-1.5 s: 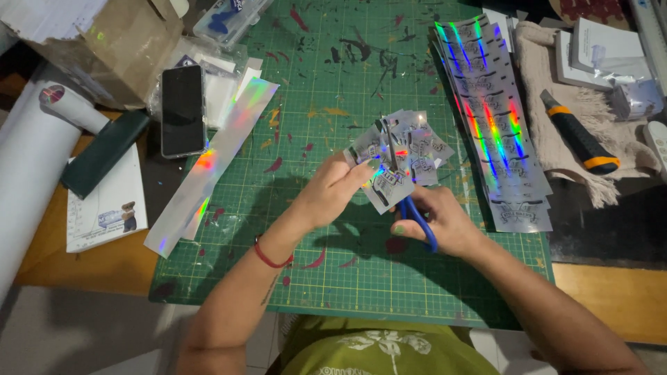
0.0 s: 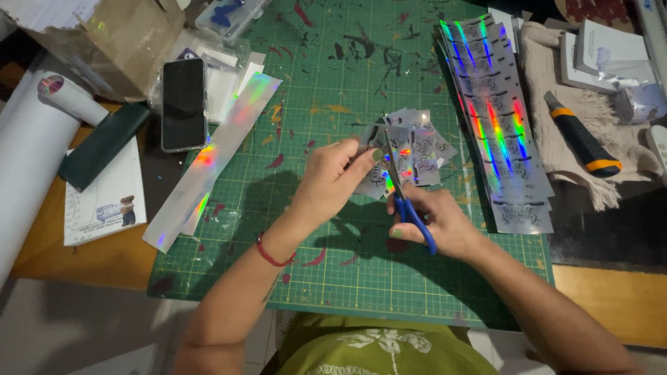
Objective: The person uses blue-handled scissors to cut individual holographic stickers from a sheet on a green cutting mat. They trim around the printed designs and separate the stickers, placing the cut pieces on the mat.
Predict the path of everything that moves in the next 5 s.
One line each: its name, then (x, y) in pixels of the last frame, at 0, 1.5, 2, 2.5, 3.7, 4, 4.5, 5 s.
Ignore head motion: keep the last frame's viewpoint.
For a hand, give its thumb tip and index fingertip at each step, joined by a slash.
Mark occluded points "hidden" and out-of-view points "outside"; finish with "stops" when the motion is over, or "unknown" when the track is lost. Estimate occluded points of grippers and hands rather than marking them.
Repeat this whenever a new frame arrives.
blue-handled scissors: (400, 194) (419, 197) (416, 194) (415, 192) (416, 187) (408, 187) (405, 187) (400, 193)
holographic printed sticker: (373, 167) (399, 177) (412, 180) (399, 175) (394, 165) (385, 161) (380, 160) (371, 155)
left hand: (376, 154)/(354, 179) (398, 174)/(371, 203) (407, 173)/(396, 208) (401, 166)/(388, 198) (380, 160)/(362, 185) (376, 149)/(362, 180) (371, 147)/(362, 173) (370, 142)/(367, 162)
right hand: (388, 231)/(392, 217) (395, 229)/(404, 225) (396, 232)/(392, 213) (398, 227)/(399, 213) (396, 218)/(401, 207) (395, 222)/(400, 209) (394, 222)/(398, 209) (391, 230)/(398, 220)

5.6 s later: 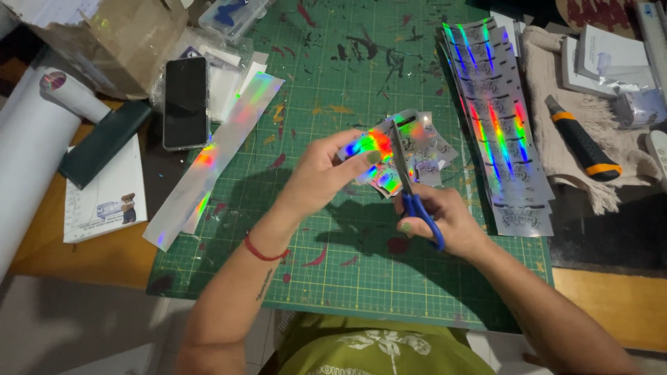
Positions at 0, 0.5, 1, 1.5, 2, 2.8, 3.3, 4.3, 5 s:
blue-handled scissors: (407, 191) (401, 193) (398, 197) (399, 194) (417, 195) (416, 187) (415, 185) (410, 188) (416, 203)
holographic printed sticker: (379, 148) (387, 157) (382, 164) (385, 163) (398, 174) (405, 181) (405, 182) (400, 190) (423, 184)
left hand: (377, 161)/(381, 156) (374, 155)/(358, 179) (367, 155)/(358, 176) (374, 163)/(366, 181) (401, 179)/(383, 200) (417, 180)/(392, 209) (398, 183)/(379, 207) (378, 165)/(380, 171) (389, 174)/(382, 188)
right hand: (394, 224)/(398, 213) (389, 232)/(393, 215) (389, 234)/(393, 220) (386, 236)/(390, 220) (402, 231)/(394, 213) (395, 227)/(397, 218) (397, 227)/(400, 218) (401, 236)/(407, 227) (395, 219)/(386, 215)

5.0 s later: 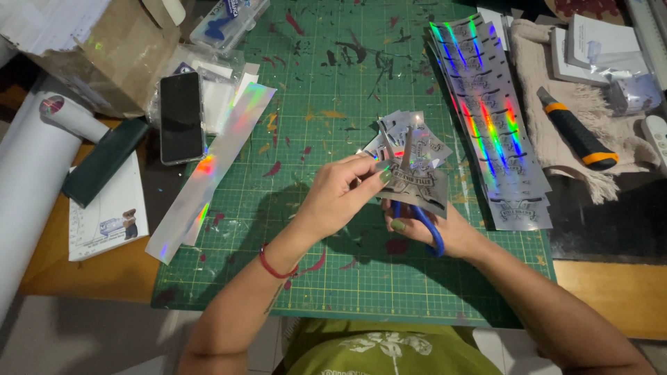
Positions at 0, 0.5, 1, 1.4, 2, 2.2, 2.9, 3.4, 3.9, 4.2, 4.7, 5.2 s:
blue-handled scissors: (407, 203) (410, 203) (409, 202) (404, 197) (404, 203) (404, 202) (400, 192) (394, 183) (388, 189) (385, 189) (383, 189) (391, 192)
holographic printed sticker: (414, 184) (419, 175) (418, 173) (408, 173) (412, 181) (412, 181) (406, 187) (394, 190) (389, 203) (387, 206) stops
left hand: (380, 176)/(373, 190) (388, 181)/(378, 199) (383, 178)/(369, 197) (377, 164)/(361, 190) (376, 167)/(368, 185) (374, 168)/(367, 187) (368, 172)/(359, 190) (361, 175)/(351, 194) (358, 187)/(350, 197) (357, 187)/(348, 200) (359, 189)/(348, 204) (359, 186)/(352, 200)
right hand: (387, 221)/(380, 216) (383, 218)/(394, 228) (390, 217)/(396, 228) (386, 213)/(388, 214) (387, 210)/(387, 205) (386, 211)/(387, 211) (384, 218)/(387, 220) (387, 220)/(397, 226) (385, 234)/(402, 236) (385, 232)/(393, 231) (387, 235)/(385, 230) (392, 238)/(387, 220)

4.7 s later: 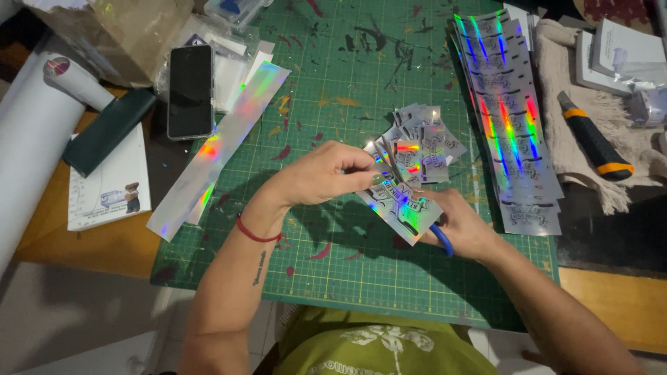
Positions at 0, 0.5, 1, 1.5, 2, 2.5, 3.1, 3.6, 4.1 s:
blue-handled scissors: (399, 181) (405, 185) (433, 176) (457, 162) (429, 174) (415, 189) stops
holographic printed sticker: (399, 202) (399, 202) (390, 210) (422, 184) (387, 158) (383, 161) (387, 162) (388, 168) (388, 167)
left hand: (374, 179)/(361, 193) (373, 177)/(365, 190) (371, 182)/(365, 190) (414, 178)/(411, 171) (385, 146)/(386, 155) (383, 144)/(377, 156) (387, 149)/(386, 160) (390, 156)/(382, 175) (393, 153)/(390, 170)
right hand: (400, 228)/(396, 223) (403, 232)/(398, 213) (427, 197)/(416, 213) (426, 185)/(432, 189) (404, 202)/(403, 188) (394, 220)/(393, 202) (398, 217)/(393, 200) (397, 218)/(392, 198) (396, 217)/(395, 202)

